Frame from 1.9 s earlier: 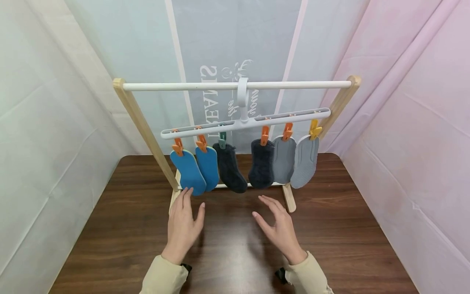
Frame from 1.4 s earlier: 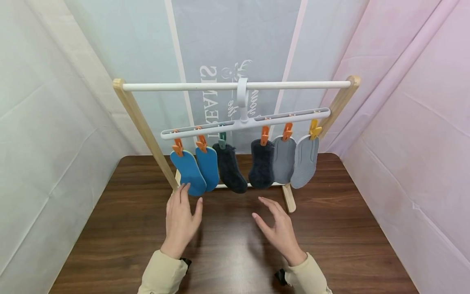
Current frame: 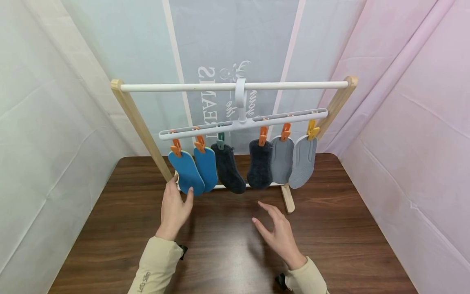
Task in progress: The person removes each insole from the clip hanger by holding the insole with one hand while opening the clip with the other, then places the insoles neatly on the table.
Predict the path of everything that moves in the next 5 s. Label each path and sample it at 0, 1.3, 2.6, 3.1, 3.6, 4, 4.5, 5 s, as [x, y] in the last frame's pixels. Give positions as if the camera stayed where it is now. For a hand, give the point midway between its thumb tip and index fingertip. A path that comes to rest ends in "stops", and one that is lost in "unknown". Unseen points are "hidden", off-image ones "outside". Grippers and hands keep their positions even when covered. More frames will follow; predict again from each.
blue insole: [187, 173] [188, 173] [189, 177] [190, 180] [191, 183] stops
left hand: [186, 183] [189, 176] [186, 170] stops
right hand: [259, 213] [253, 215] [229, 206] [223, 203] [219, 193] [212, 185] [207, 175] [198, 169]

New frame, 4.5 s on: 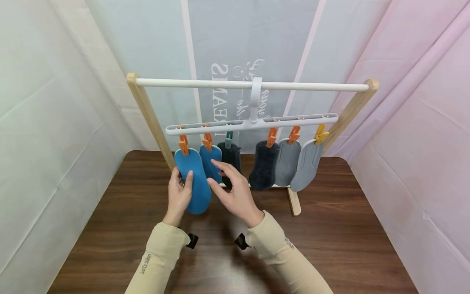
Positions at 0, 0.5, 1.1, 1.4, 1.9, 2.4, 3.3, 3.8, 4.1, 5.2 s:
blue insole: [195, 180] [194, 181] [194, 183] [193, 184] [195, 189] [195, 190] [195, 188] [195, 191] [197, 195] [203, 210]
left hand: [191, 168] [191, 169] [191, 170] [191, 170] [192, 172] [192, 172] [191, 173] [193, 179] [194, 182] [204, 197]
right hand: [213, 173] [204, 166] [195, 156] [192, 151] [188, 145] [183, 140] stops

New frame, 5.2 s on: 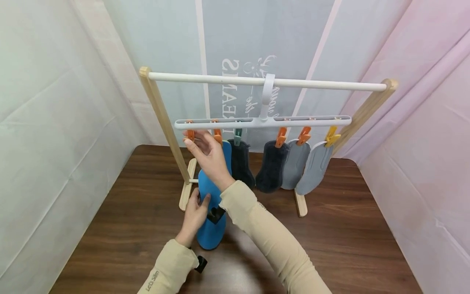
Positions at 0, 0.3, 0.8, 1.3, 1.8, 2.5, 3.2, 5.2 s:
blue insole: [211, 207] [213, 214] [217, 227] [222, 240] [221, 245] stops
left hand: [211, 193] [212, 198] [218, 206] [222, 214] [221, 218] [219, 223] [217, 225] [211, 194]
right hand: [190, 136] [190, 135] [193, 136] [195, 139] [195, 143] [198, 155] [204, 165] [224, 169]

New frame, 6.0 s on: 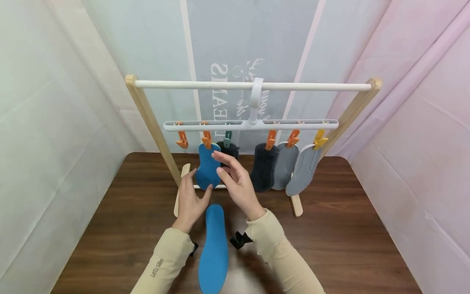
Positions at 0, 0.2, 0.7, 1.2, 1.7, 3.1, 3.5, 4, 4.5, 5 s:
blue insole: [208, 167] [208, 167] [208, 165] [207, 165] [207, 166] [201, 174] [200, 177] [200, 178] [204, 181] [204, 186]
left hand: [204, 178] [204, 176] [206, 171] [205, 169] [205, 170] [200, 175] [200, 176] [200, 176] [200, 178] [200, 186]

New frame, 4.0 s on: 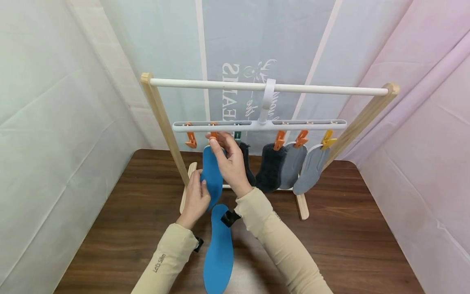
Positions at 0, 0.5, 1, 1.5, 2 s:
blue insole: [212, 177] [213, 179] [213, 185] [214, 197] [217, 209]
left hand: [208, 175] [208, 177] [208, 184] [210, 196] [213, 206]

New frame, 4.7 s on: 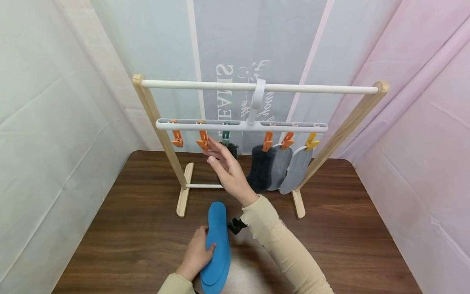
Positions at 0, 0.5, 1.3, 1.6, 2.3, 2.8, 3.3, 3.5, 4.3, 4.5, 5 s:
black furry insole: [231, 153] [231, 153] [231, 153] [231, 153] [231, 153] [228, 169] [227, 173] [228, 175] [229, 182] [230, 183] [232, 192]
left hand: [214, 238] [214, 240] [214, 223] [216, 202] [219, 179] [224, 169] [225, 171] [226, 173] [227, 178] [228, 180] [227, 194]
right hand: [212, 149] [215, 151] [227, 153] [242, 148] [243, 146] [244, 148] [237, 143] [233, 142] [229, 139] stops

